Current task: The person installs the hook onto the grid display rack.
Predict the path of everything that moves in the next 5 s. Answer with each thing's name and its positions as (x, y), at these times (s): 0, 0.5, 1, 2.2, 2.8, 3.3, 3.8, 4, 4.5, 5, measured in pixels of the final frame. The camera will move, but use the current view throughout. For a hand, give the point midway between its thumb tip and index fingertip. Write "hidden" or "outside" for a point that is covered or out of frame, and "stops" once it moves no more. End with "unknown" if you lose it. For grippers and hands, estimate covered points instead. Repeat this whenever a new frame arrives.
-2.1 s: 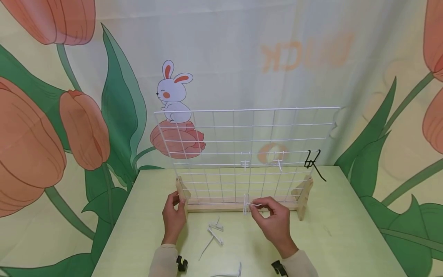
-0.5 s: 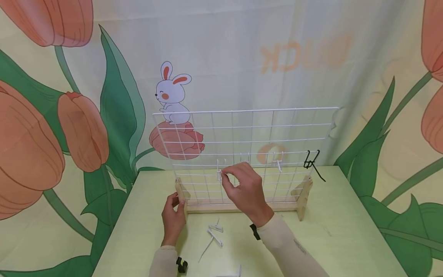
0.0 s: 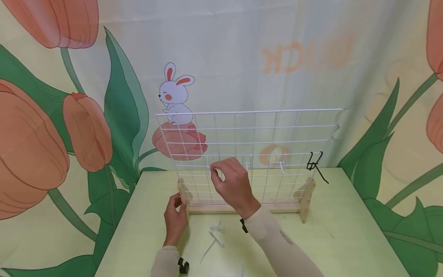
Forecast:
right hand: (212, 166) (211, 162) (209, 163) (215, 177) (221, 199) (230, 219) (236, 242) (237, 251) (237, 261) (242, 259)

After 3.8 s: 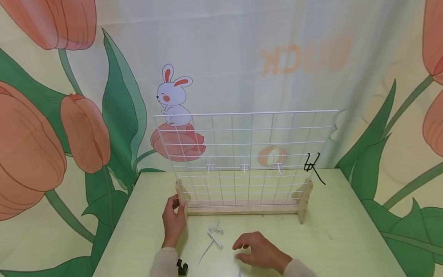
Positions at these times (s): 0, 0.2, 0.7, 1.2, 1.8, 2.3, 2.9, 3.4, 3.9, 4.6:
right hand: (234, 243) (235, 252) (235, 263) (239, 260) (242, 259) (242, 261) (241, 263) (233, 253) (231, 256) (240, 255)

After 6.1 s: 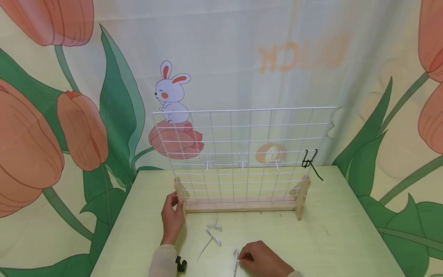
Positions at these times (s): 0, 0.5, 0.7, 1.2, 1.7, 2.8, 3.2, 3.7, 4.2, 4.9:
white wire hook: (237, 261) (240, 247) (241, 240) (241, 216) (234, 200) (234, 200) (234, 200) (230, 196) (221, 190) (202, 174)
right hand: (237, 251) (239, 239) (240, 232) (239, 211) (233, 196) (236, 197) (236, 194) (234, 191) (226, 185) (203, 174)

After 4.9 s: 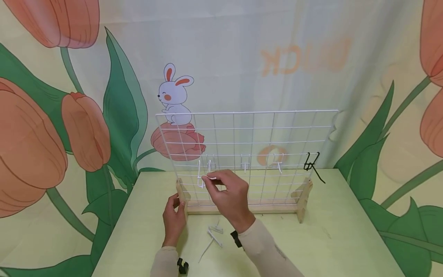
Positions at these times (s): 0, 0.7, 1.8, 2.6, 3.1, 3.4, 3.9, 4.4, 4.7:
white wire hook: (204, 175) (181, 164) (178, 159) (178, 166) stops
right hand: (206, 175) (183, 166) (176, 166) (178, 174) (192, 187) (200, 202) (212, 220) (216, 230) (216, 232)

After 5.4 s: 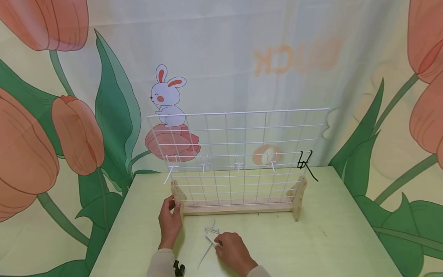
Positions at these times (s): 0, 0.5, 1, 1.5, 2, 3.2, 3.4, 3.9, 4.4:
white wire hook: (211, 244) (214, 247) (217, 245) (217, 244) (217, 244) (218, 242) (219, 243) (221, 243) (225, 239)
right hand: (216, 236) (220, 236) (222, 230) (223, 229) (222, 243) (221, 237) (222, 238) (224, 235) (226, 228)

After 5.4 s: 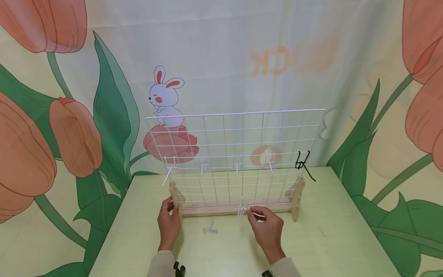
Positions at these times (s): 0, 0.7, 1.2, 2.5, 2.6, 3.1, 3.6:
white wire hook: (246, 212) (256, 195) (255, 187) (252, 187) stops
right hand: (247, 204) (254, 190) (254, 182) (249, 184) (249, 185) (249, 189) (250, 193)

